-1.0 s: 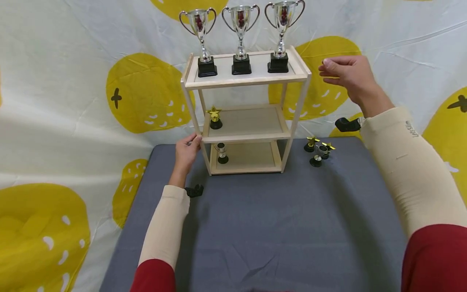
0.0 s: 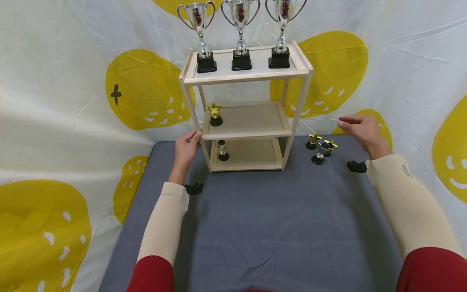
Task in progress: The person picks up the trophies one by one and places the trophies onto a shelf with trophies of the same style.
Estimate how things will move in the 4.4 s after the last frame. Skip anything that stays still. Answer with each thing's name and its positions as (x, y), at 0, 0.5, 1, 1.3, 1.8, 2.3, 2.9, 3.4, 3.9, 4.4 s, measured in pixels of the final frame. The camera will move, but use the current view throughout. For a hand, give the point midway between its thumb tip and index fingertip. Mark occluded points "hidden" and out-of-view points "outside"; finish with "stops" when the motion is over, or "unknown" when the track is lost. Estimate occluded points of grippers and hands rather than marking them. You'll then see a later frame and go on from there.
small gold star trophy: (329, 148) (329, 148) (329, 148) (328, 147) (329, 147) (334, 144) (340, 139) (340, 137) (332, 138) (323, 137)
right hand: (343, 120) (343, 139) (341, 143) (341, 143) (340, 145) (346, 141) (354, 135) (354, 131) (348, 131) (337, 131)

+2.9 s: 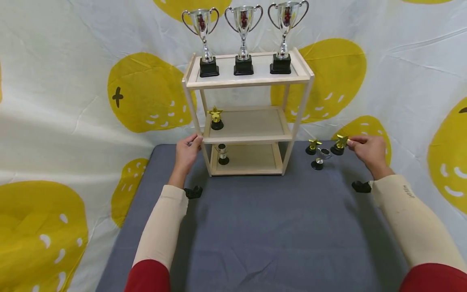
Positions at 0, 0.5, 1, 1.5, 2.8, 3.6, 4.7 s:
small gold star trophy: (340, 144) (340, 142) (332, 143) (324, 141) (299, 137) (282, 132) (262, 127)
right hand: (353, 140) (354, 136) (348, 136) (337, 136) (314, 131) (296, 125) (275, 120)

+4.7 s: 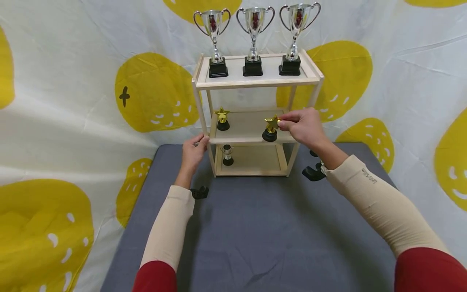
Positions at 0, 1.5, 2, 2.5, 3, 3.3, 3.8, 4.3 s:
small gold star trophy: (271, 128) (254, 121) stops
right hand: (283, 121) (265, 113) (262, 111) (260, 111) (259, 113) (261, 113) (282, 123) (310, 135)

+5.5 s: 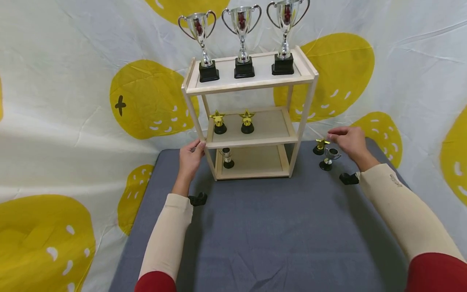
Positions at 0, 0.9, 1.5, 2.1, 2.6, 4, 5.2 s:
small gold star trophy: (320, 146) (320, 146) (320, 145) (317, 143) (314, 141) (298, 160) (268, 143)
right hand: (333, 135) (331, 137) (330, 139) (326, 137) (323, 135) (312, 149) (280, 133)

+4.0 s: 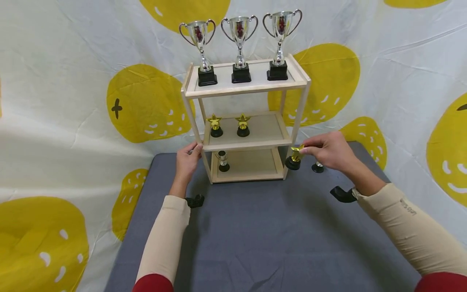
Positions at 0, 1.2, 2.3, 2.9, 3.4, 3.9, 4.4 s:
small gold star trophy: (295, 157) (268, 143) (261, 132) (262, 128) stops
right hand: (305, 150) (275, 135) (266, 125) (267, 120) (269, 118) (271, 117) (284, 122)

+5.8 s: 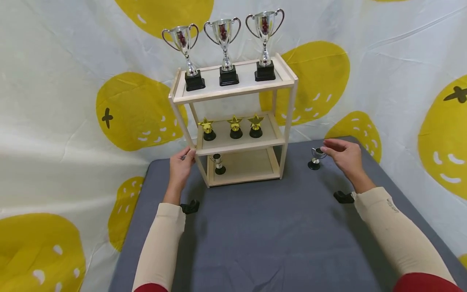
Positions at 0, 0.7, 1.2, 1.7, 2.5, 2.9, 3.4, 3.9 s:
small silver cup trophy: (316, 158) (317, 159) (316, 158) (315, 159) (315, 159) (315, 160) (311, 162) (307, 165)
right hand: (329, 144) (325, 148) (321, 150) (322, 150) (323, 150) (321, 150) (317, 152) (312, 156)

